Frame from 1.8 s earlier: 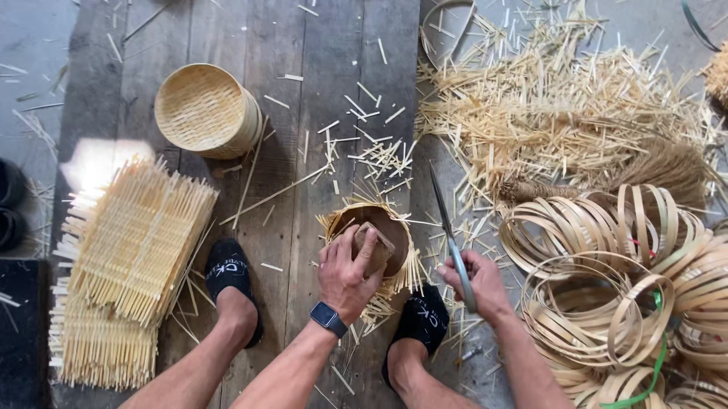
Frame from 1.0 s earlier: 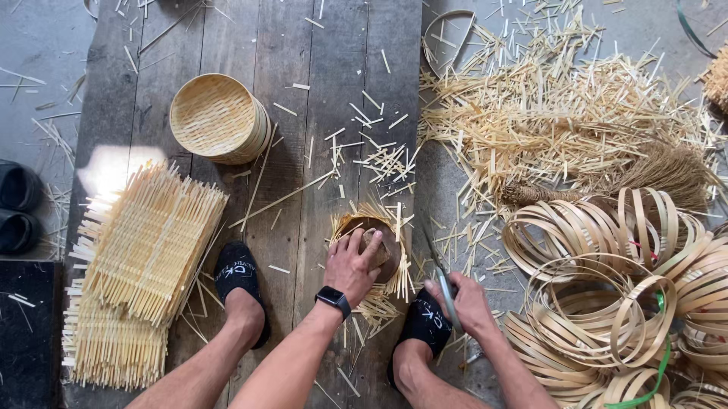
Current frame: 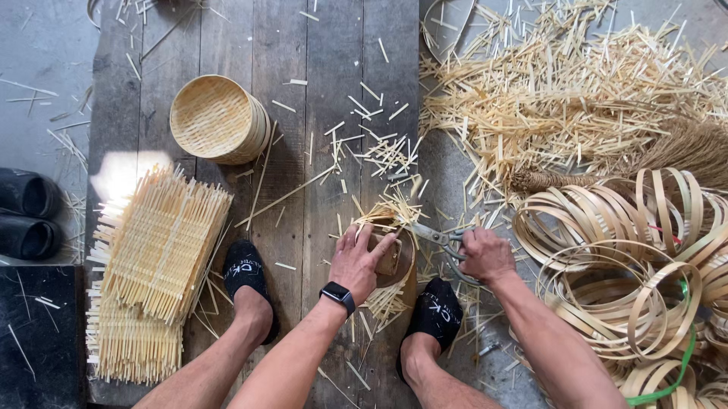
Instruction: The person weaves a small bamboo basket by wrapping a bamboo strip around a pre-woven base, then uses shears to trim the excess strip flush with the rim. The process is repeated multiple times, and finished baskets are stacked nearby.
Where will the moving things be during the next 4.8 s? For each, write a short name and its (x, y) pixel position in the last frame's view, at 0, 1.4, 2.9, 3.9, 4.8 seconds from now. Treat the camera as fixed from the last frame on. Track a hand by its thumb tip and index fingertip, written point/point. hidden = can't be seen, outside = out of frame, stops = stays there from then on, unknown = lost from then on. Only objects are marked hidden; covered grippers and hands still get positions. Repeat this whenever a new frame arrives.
large metal shears: (441, 240) (437, 246) (428, 243) (433, 241) (463, 220)
left hand: (368, 266)/(392, 235) (369, 278)/(381, 228) (384, 279)/(386, 242) (391, 274)/(386, 231) (388, 281)/(385, 239)
right hand: (467, 243)/(471, 243) (451, 247)/(460, 245) (445, 245)/(451, 241) (444, 242)/(454, 244) (458, 239)/(482, 238)

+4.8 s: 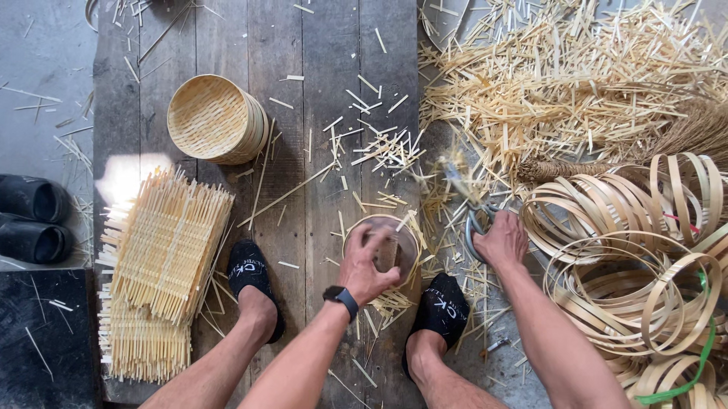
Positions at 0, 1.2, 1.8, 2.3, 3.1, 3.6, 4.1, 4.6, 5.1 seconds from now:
round wooden mold with block handle: (382, 248) (386, 274) (388, 268) (389, 262) (378, 265) (399, 249) (403, 247) (425, 284) (413, 298)
small round woven bamboo basket: (381, 249) (387, 272) (389, 271) (388, 265) (376, 268) (384, 248) (386, 242) (341, 245) (330, 205)
left hand: (398, 276)/(393, 233) (356, 253)/(350, 251) (355, 261)/(355, 259) (366, 276)/(370, 275) (359, 279)/(357, 268) (371, 247)/(371, 232) (366, 226)/(369, 219) (341, 234)/(325, 217) (321, 246)/(334, 235)
right hand: (470, 229)/(497, 227) (420, 273)/(429, 266) (423, 269)/(421, 264) (415, 275)/(412, 280) (414, 266)/(417, 263) (388, 271)/(417, 247) (407, 264)/(418, 248) (452, 289)/(430, 269) (433, 309)/(421, 282)

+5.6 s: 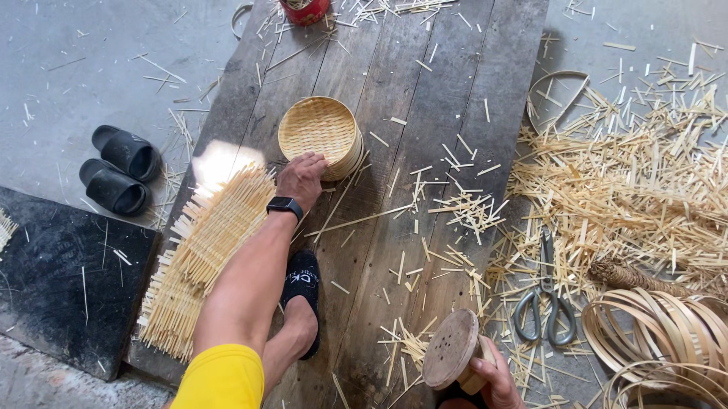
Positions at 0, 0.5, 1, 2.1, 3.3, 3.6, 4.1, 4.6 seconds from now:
round wooden mold with block handle: (452, 350) (454, 347) (433, 301) (427, 286) hidden hidden hidden hidden
small round woven bamboo basket: (317, 131) (316, 131) (333, 141) stops
square woven bamboo mat: (227, 222) (227, 222) (227, 222) (241, 229) (422, 295) (429, 279) (461, 323) (461, 323)
left hand: (317, 169)/(325, 162) (321, 167)/(328, 155) (409, 279)/(409, 267) (166, 209)/(172, 209) (384, 286)/(377, 275) (396, 276)/(381, 261) (442, 264)/(428, 238) (547, 400)/(578, 389)
right hand: (480, 361)/(466, 335) (486, 352)/(465, 328) (477, 309)/(453, 304) (468, 331)/(457, 326) (460, 311)/(465, 299) (532, 314)/(554, 304) outside outside

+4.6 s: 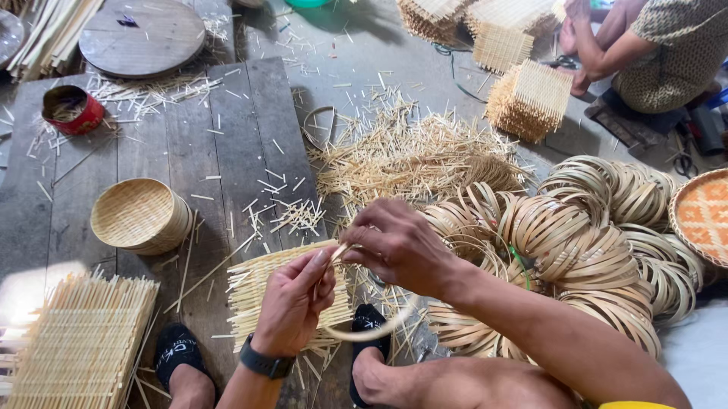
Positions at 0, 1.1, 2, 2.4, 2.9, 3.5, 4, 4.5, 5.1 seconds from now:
square woven bamboo mat: (284, 295) (284, 295) (284, 295) (284, 295) (284, 295) (284, 295) (284, 295) (291, 264) (286, 256)
thin bamboo rim hoop: (370, 293) (306, 265) (322, 290) (318, 285) stops
left hand: (321, 255)/(336, 248) (233, 245)/(246, 258) (271, 250)/(268, 270) (269, 280)/(268, 278) (273, 291)/(270, 287) (276, 294)/(272, 290) (272, 293)/(271, 289) (287, 260)/(288, 254) (288, 252)/(288, 251)
right hand: (344, 262)/(349, 244) (347, 216)/(343, 238) (336, 235)/(350, 256) (341, 265)/(343, 262) (338, 275)/(340, 268) (340, 271)/(342, 265) (338, 273)/(341, 267) (301, 322)/(287, 268) (296, 273)/(293, 247)

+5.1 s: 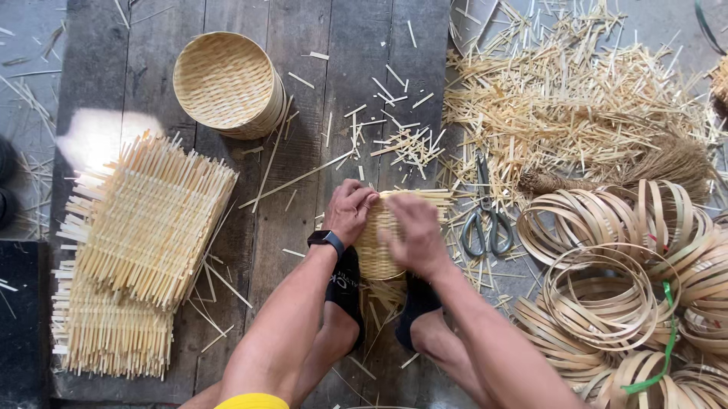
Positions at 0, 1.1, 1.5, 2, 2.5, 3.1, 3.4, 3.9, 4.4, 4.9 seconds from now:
large metal shears: (486, 209) (486, 209) (474, 220) (466, 274) (448, 260) (449, 246) stops
square woven bamboo mat: (384, 231) (390, 254) (387, 256) (391, 251) (400, 253) (399, 255) (396, 253) (396, 253) (394, 254) (389, 250)
left hand: (374, 199)/(374, 195) (382, 281)/(390, 275) (400, 276)/(388, 225) (399, 267)/(393, 216) (411, 272)/(403, 226) (402, 280)/(411, 237) (399, 283)/(410, 238) (406, 282)/(414, 249) (399, 284)/(412, 248) (403, 270)/(382, 225)
right hand: (381, 234)/(386, 201) (510, 255)/(510, 258) (464, 257)/(485, 240) (453, 291)/(471, 291) (454, 276)/(463, 273) (462, 256)/(471, 252) (462, 250)/(466, 251) stops

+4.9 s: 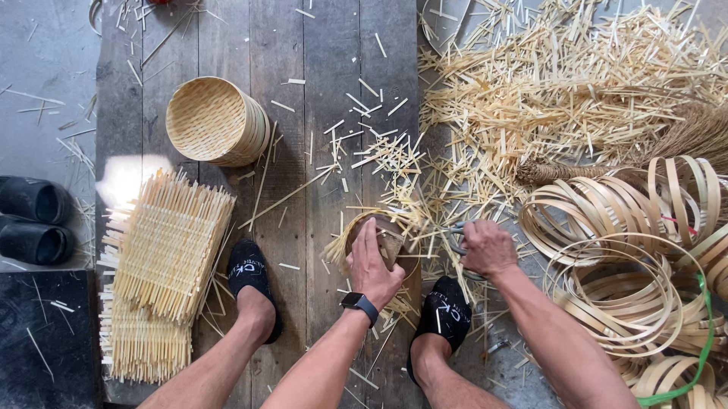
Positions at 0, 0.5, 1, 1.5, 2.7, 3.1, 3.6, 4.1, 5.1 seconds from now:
large metal shears: (450, 232) (452, 233) (450, 232) (445, 230) (440, 236) (455, 221) (483, 214) stops
round wooden mold with block handle: (381, 244) (386, 246) (380, 241) (380, 243) (383, 244) (385, 244) (389, 263) (389, 266) (388, 258)
square woven bamboo mat: (379, 244) (382, 246) (378, 241) (378, 243) (383, 245) (384, 245) (388, 264) (388, 267) (388, 259)
left hand: (397, 264)/(368, 219) (392, 271)/(383, 222) (390, 272)/(392, 225) (394, 275)/(407, 247) (394, 275)/(401, 234) (399, 274)/(398, 230) (381, 226)/(375, 223) (382, 225)/(376, 221) (371, 285)/(372, 279)
right hand: (472, 233)/(473, 235) (467, 236)/(476, 236) (467, 236)/(476, 236) (469, 236)/(475, 235) (450, 248)/(466, 235) (471, 235)/(481, 243) (421, 256)/(426, 248) (417, 246)/(421, 252) (421, 274)/(419, 276)

